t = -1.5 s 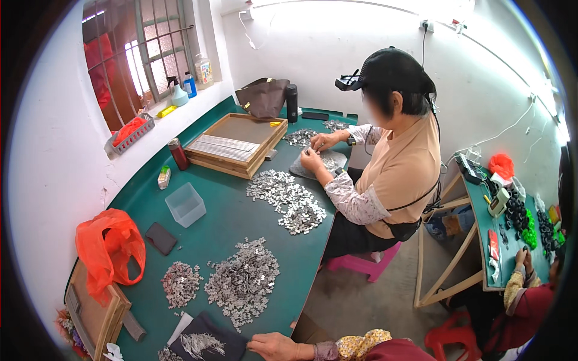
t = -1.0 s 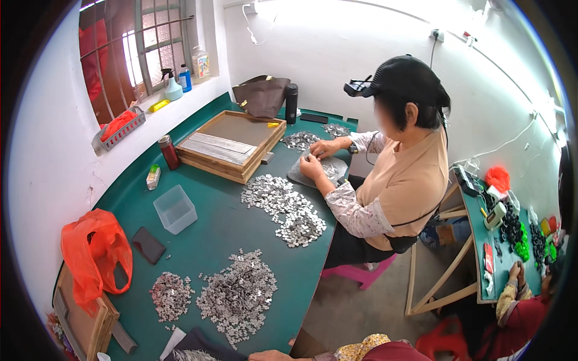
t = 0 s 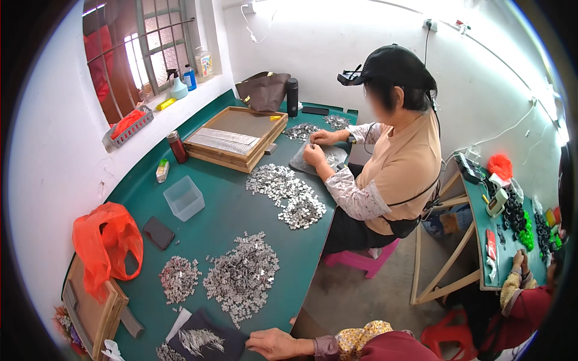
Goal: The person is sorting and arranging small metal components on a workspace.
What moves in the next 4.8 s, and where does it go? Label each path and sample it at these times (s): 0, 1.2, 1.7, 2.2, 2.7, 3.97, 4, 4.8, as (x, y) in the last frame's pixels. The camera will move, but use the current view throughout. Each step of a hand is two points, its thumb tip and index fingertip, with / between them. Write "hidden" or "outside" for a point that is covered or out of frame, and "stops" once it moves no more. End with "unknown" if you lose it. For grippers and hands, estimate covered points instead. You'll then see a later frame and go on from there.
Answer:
right hand: (252, 350)/(250, 346) (252, 348)/(250, 344) (253, 348)/(250, 343) (254, 346)/(252, 341) (264, 334)/(261, 334) outside outside outside

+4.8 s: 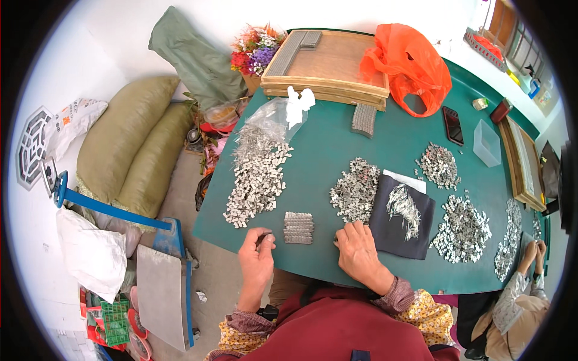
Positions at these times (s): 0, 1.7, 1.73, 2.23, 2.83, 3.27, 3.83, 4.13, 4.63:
short row of metal watch-band links: (262, 238) (340, 231) (339, 231) (342, 231) (338, 238) (326, 237) (293, 246) (283, 254) (284, 253)
left hand: (270, 236)/(271, 234) (340, 235)/(339, 230) (340, 235)/(339, 230) (343, 234)/(343, 231) (340, 242)/(341, 237) (331, 241)/(333, 237) (295, 249)/(297, 242) (287, 255)/(289, 252) (288, 255)/(290, 253)
right hand: (340, 244)/(341, 240) (349, 235)/(348, 230) (349, 235)/(348, 229) (350, 232)/(351, 230) (347, 241)/(350, 238) (350, 244)/(352, 241) (351, 251)/(352, 247) (353, 252)/(352, 248) (356, 254)/(357, 250)

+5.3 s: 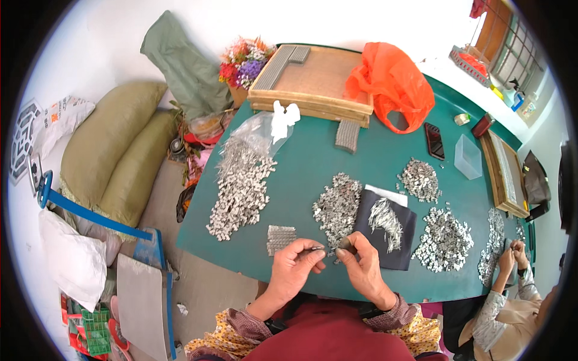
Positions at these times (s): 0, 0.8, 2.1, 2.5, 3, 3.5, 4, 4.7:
short row of metal watch-band links: (315, 249) (308, 243) (289, 255) (292, 257) (306, 261) (311, 261) (302, 259) (302, 260)
left hand: (319, 253)/(320, 250) (311, 245)/(314, 242) (293, 258)/(295, 252) (297, 261)/(298, 256) (310, 264)/(313, 262) (314, 264)/(319, 262) (306, 261)/(309, 258) (306, 263)/(309, 259)
right hand: (338, 250)/(343, 249) (343, 250)/(342, 245) (329, 263)/(332, 259) (326, 263)/(326, 257) (323, 262)/(325, 255) (325, 263)/(325, 256) (348, 264)/(349, 261) (344, 274)/(346, 271)

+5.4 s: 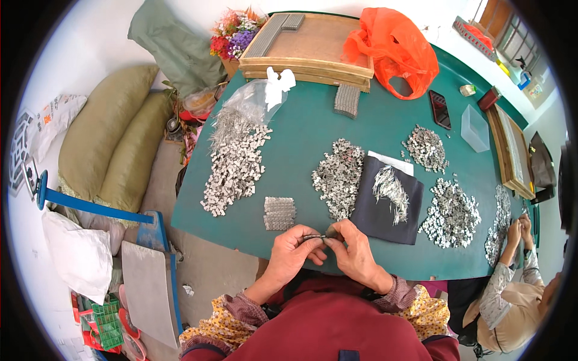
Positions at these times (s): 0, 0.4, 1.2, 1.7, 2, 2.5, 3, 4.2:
short row of metal watch-band links: (313, 236) (322, 232) (330, 223) (330, 222) (328, 222) (335, 220) hidden (352, 219)
left hand: (318, 237)/(320, 237) (326, 235)/(330, 234) (336, 226)/(339, 225) (336, 226)/(338, 224) (333, 226)/(336, 225) (340, 225)/(343, 223) unknown
right hand: (331, 239)/(334, 233) (338, 236)/(340, 230) (393, 217)/(391, 195) (389, 207)/(383, 183) (390, 229)/(383, 208) (393, 228)/(391, 219) (384, 226)/(386, 221) (378, 219)/(382, 217)

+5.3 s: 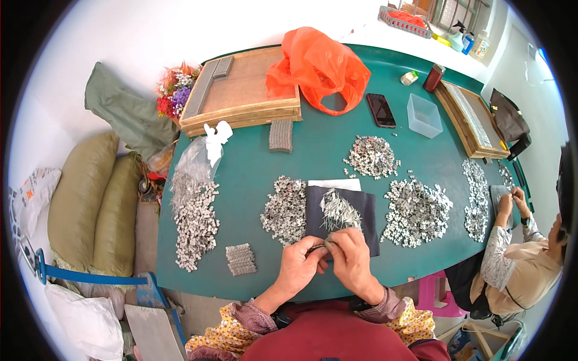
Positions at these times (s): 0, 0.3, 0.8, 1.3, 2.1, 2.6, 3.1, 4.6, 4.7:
short row of metal watch-band links: (317, 246) (319, 256) (312, 255) (317, 252) (317, 253) (318, 254) (318, 258) (307, 256) (307, 256)
left hand: (324, 248)/(327, 247) (325, 257)/(328, 258) (316, 257)/(319, 258) (323, 254)/(326, 255) (322, 255)/(325, 256) (322, 257)/(324, 259) (323, 258)/(326, 261) (311, 258)/(314, 259) (311, 258)/(314, 259)
right hand: (331, 245)/(332, 239) (335, 266)/(330, 250) (337, 242)/(336, 237) (325, 247)/(327, 246) (329, 250)/(331, 249) (329, 252)/(332, 250) (328, 268)/(327, 251) (336, 235)/(336, 232) (336, 235)/(336, 232)

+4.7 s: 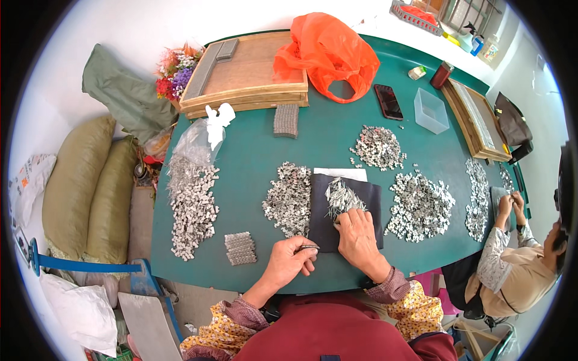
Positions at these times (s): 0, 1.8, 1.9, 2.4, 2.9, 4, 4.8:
short row of metal watch-band links: (309, 246) (324, 242) (323, 243) (318, 243) (311, 244) (327, 240) (324, 241)
left hand: (314, 249)/(316, 250) (332, 244)/(332, 250) (330, 244)/(331, 250) (323, 246)/(325, 249) (317, 246)/(320, 248) (335, 241)/(337, 247) (333, 244)/(333, 248)
right hand: (339, 226)/(340, 223) (333, 239)/(334, 236) (332, 244)/(333, 236) (338, 240)/(337, 230) (339, 226)/(341, 223) (336, 235)/(334, 232) (343, 253)/(332, 238)

